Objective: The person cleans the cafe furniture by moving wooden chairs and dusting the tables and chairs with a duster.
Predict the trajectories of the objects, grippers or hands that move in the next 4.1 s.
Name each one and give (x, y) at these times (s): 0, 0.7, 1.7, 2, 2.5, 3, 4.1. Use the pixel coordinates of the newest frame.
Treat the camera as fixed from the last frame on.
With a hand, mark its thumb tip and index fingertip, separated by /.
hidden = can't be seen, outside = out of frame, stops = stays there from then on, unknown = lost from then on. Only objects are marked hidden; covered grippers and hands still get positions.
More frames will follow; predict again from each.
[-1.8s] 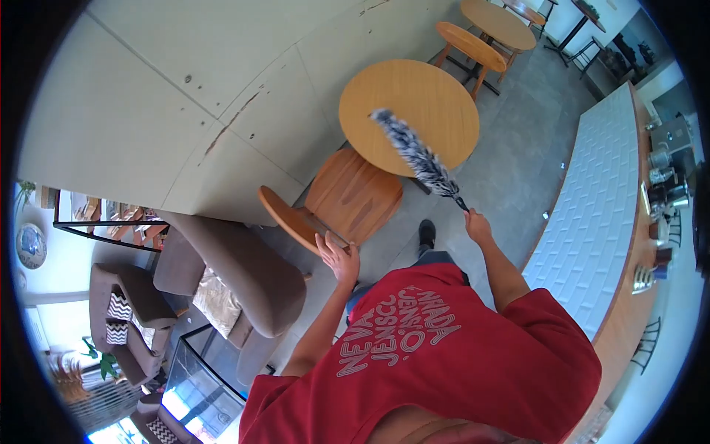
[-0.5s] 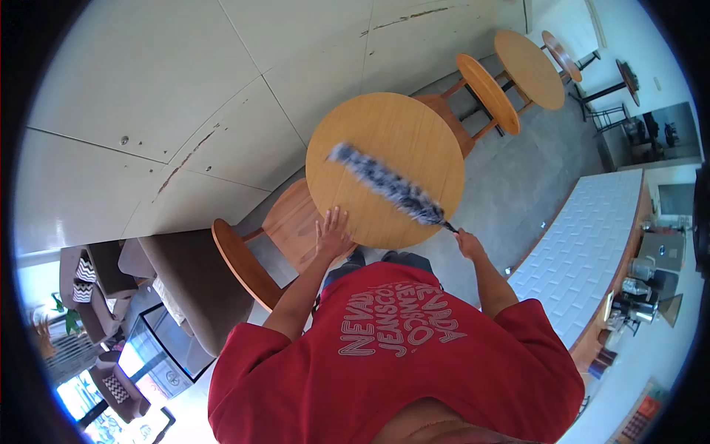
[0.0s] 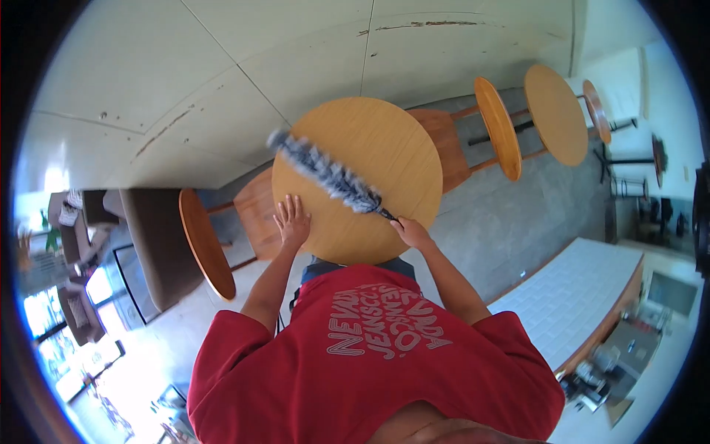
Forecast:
grey and white fluffy duster: (333, 178) (394, 164) (336, 150) (346, 104) (420, 98) (457, 176) (394, 340)
left hand: (311, 216)/(300, 197) (353, 265)/(330, 259) (390, 236)/(368, 236) (407, 235)/(385, 229) (400, 239)/(382, 228) unknown
right hand: (393, 221)/(400, 227) (436, 210)/(442, 223) (396, 141)/(403, 140) (390, 91)/(397, 89) (463, 101)/(473, 103) (479, 212)/(484, 223) (429, 359)/(436, 357)

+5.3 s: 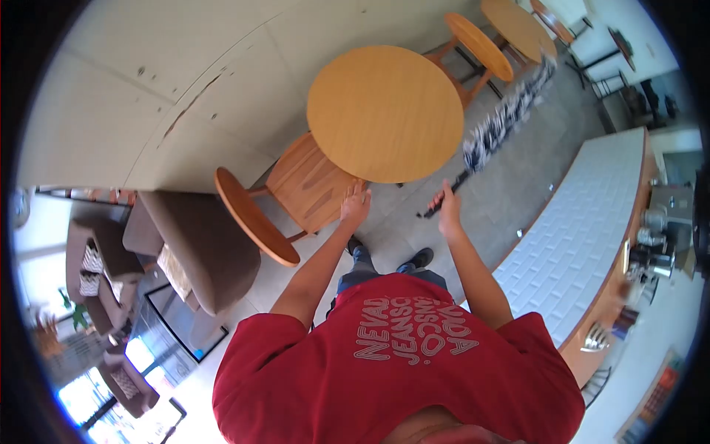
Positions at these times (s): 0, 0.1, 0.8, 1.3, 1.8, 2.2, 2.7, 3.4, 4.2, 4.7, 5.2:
grey and white fluffy duster: (494, 133) (511, 187) (438, 174) (447, 187) (413, 177) (397, 154) (399, 143) (415, 162) (432, 206) (402, 182) (396, 184)
left hand: (370, 193)/(359, 182) (397, 177)/(387, 163) (446, 139)/(442, 120) stops
right hand: (446, 180)/(443, 197) (467, 223)/(461, 235) (436, 194)/(433, 208) (459, 217)/(458, 228) (417, 188)/(410, 203) (401, 179)/(396, 189) (402, 157)/(400, 158) (420, 177)/(421, 181) (437, 229)/(437, 234) (402, 205)/(401, 210) (402, 203)/(400, 205)

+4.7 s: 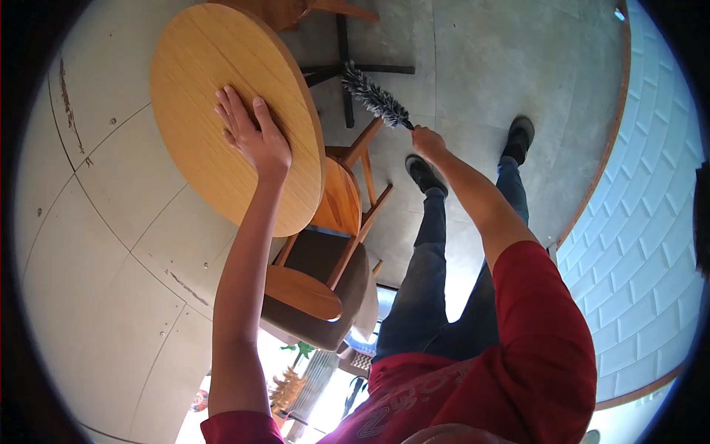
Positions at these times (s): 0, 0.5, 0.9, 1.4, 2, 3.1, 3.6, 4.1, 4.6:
grey and white fluffy duster: (380, 102) (379, 110) (371, 112) (360, 96) (392, 87) hidden hidden hidden outside
right hand: (410, 132)/(419, 135) (410, 126)/(413, 127) (399, 122)/(403, 123) (399, 109)/(410, 110) (431, 90)/(460, 88) (250, 46)/(259, 42) (279, 14)/(293, 4) (260, 25)/(277, 24) unknown

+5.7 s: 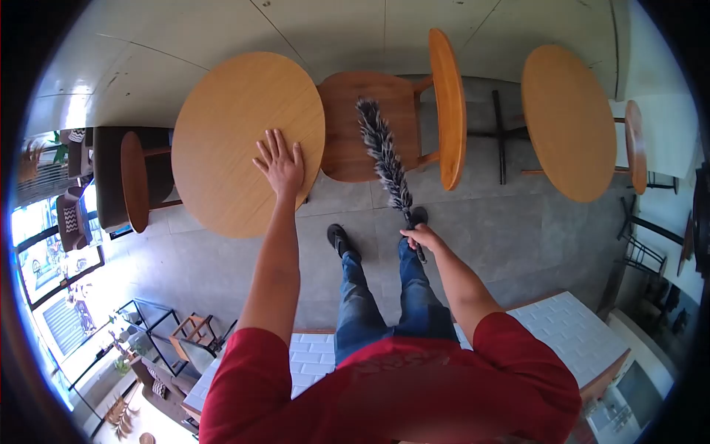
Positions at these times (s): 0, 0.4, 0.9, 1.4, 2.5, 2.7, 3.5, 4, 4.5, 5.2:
grey and white fluffy duster: (387, 164) (380, 142) (360, 135) (367, 150) (376, 155) (383, 166) (414, 165) (426, 191) (458, 159) (408, 130)
right hand: (401, 229)/(409, 237) (377, 187)/(384, 193) (366, 166)/(368, 181) (384, 184)/(395, 197) (397, 186)/(408, 197) (404, 204)/(413, 214) (410, 208)/(415, 221) (425, 247)/(429, 259) (429, 213)/(429, 221) (409, 162)/(413, 178)

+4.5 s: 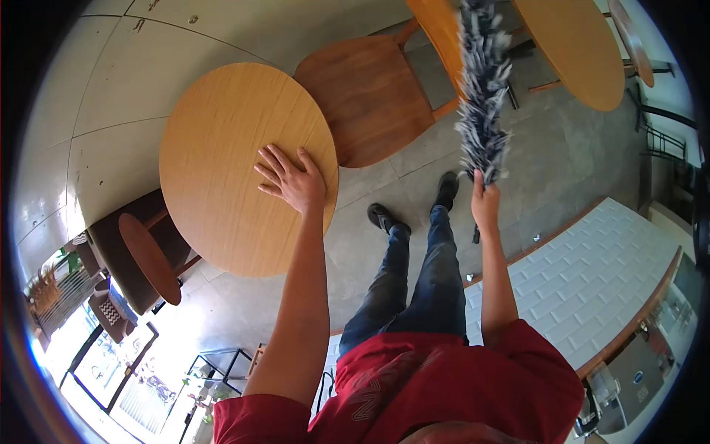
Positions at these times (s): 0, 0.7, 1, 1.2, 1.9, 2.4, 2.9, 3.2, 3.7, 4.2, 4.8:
grey and white fluffy duster: (484, 102) (413, 87) (409, 87) (420, 70) (442, 176) (506, 266) (532, 228) (543, 190) (510, 63) (501, 39) (501, 35)
right hand: (475, 172)/(475, 180) (429, 122)/(438, 137) (424, 117)/(433, 132) (426, 119)/(432, 134) (454, 218)/(458, 231) (508, 294)/(511, 301) (534, 247)/(535, 259) (547, 221)/(543, 231) (545, 158)/(533, 162) (541, 103)/(536, 109) (553, 95)/(547, 104)

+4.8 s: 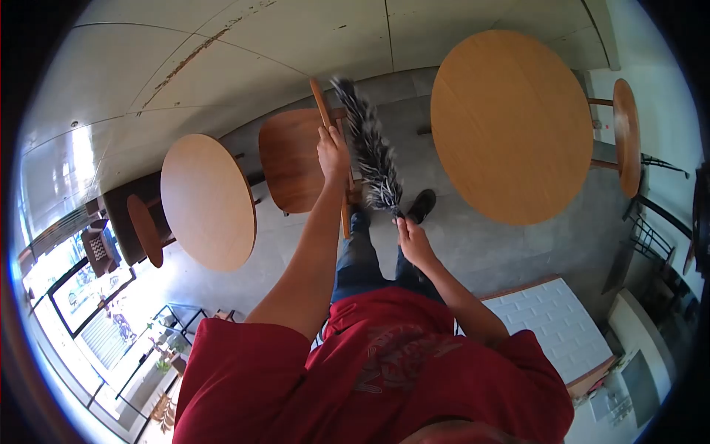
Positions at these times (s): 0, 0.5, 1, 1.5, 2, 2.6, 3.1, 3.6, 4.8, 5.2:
grey and white fluffy duster: (374, 155) (367, 190) (386, 231) (362, 233) (364, 136) (376, 130) (358, 143) (360, 146) (377, 199) (384, 187)
right hand: (400, 220)/(398, 223) (381, 250)/(383, 259) (396, 258)/(395, 264) (368, 249)/(363, 254) (384, 181)/(384, 182) (376, 154)/(376, 155) (361, 164)/(360, 167) (369, 174)/(367, 178) (377, 232)/(380, 228) (385, 215)/(388, 213)

